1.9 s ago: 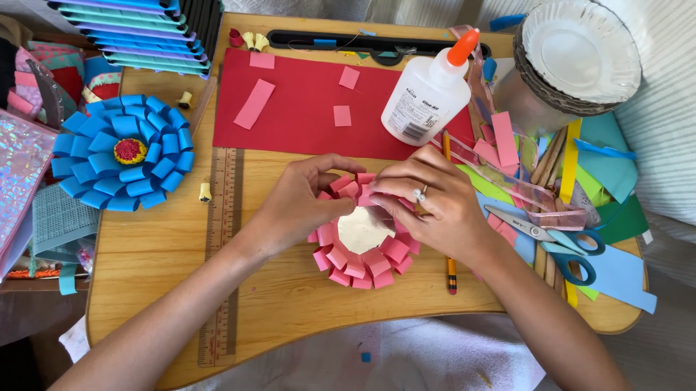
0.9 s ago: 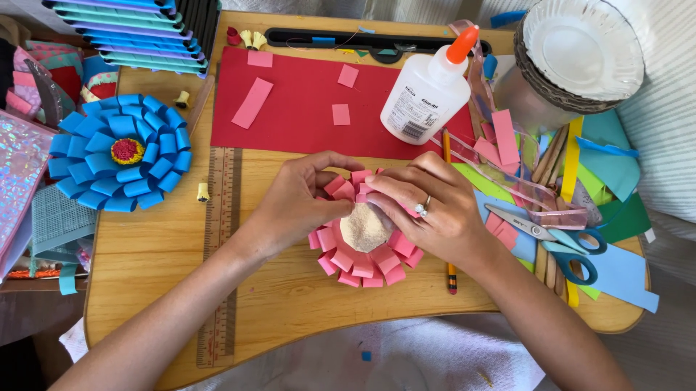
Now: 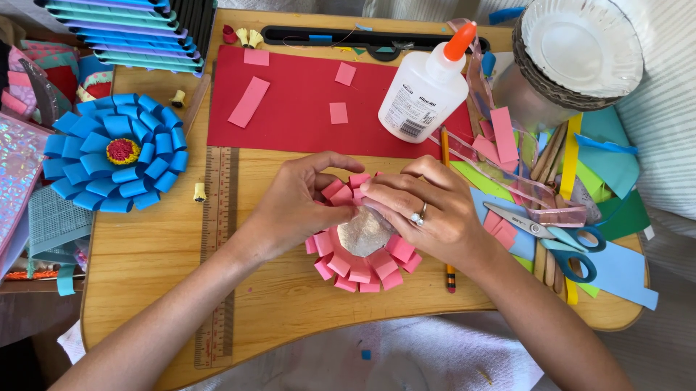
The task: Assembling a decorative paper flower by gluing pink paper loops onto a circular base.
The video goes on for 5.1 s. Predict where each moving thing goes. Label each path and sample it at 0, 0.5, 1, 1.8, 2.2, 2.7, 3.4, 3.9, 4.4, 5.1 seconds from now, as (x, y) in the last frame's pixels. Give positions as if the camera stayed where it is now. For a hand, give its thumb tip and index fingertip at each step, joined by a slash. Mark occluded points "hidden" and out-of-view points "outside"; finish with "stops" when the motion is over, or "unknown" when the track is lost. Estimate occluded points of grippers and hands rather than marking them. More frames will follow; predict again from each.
pink paper loop flower with foil base: (362, 231) (363, 230) (362, 232) (360, 227) (361, 227) (365, 228) (362, 220) (361, 206) (356, 209) (345, 265)
left hand: (351, 213)/(366, 170) (345, 206)/(367, 169) (344, 208)/(368, 170) (345, 203)/(365, 165) (345, 206)/(366, 164) (349, 204)/(374, 164) (350, 198)/(372, 157) (339, 183)/(358, 157) (348, 186)/(355, 172) (352, 223)/(382, 209)
right hand: (367, 192)/(359, 191) (369, 190)/(358, 188) (370, 190)/(359, 189) (367, 197)/(367, 152) (374, 210)/(374, 132) (371, 205)/(370, 142) (371, 197)/(376, 137) (415, 165)/(394, 127) (411, 146)/(422, 152) (403, 157)/(396, 140)

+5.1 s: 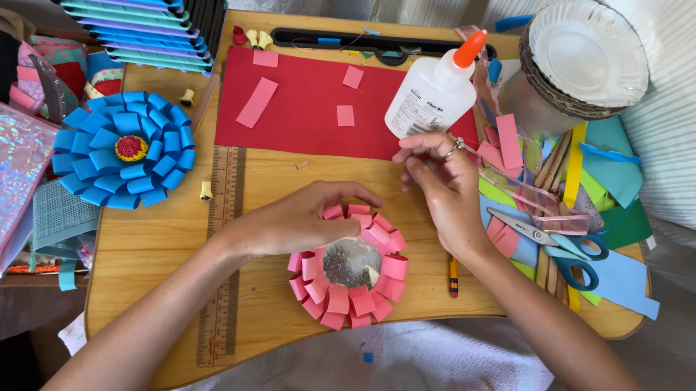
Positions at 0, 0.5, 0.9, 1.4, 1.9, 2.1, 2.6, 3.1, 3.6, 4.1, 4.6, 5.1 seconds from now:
pink paper loop flower with foil base: (349, 265) (342, 291) (308, 321) (301, 322) (301, 323) (331, 279) (362, 205) (365, 207) (370, 216) (374, 219) (371, 222) (368, 217)
left hand: (358, 224)/(387, 211) (367, 230)/(393, 246) (359, 274)/(359, 304) (353, 275)/(343, 307) (353, 276)/(332, 303) (355, 223)/(380, 235) (344, 149)/(364, 141) (353, 190)/(356, 188) (361, 199)/(358, 204) (365, 200)/(365, 203) (367, 196)/(360, 201) (362, 193)/(362, 198)
right hand: (409, 159)/(402, 143) (408, 161)/(400, 148) (406, 161)/(397, 148) (405, 163)/(396, 150) (404, 162)/(396, 151) (422, 151)/(411, 139) (376, 193)/(389, 135) (376, 188)/(384, 139) (376, 198)/(380, 189) (381, 200)/(390, 197) (380, 204)/(388, 200) (384, 198)/(381, 197)

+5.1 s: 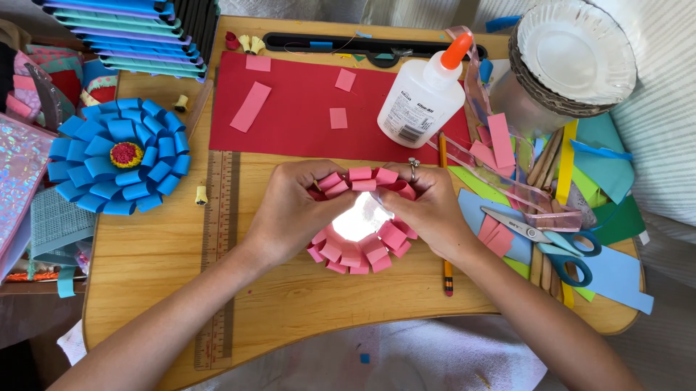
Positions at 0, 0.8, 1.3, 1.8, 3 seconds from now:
right hand: (376, 200)/(372, 199) (369, 202)/(373, 200) (362, 208)/(379, 205) (353, 204)/(374, 198) (361, 208)/(381, 202)

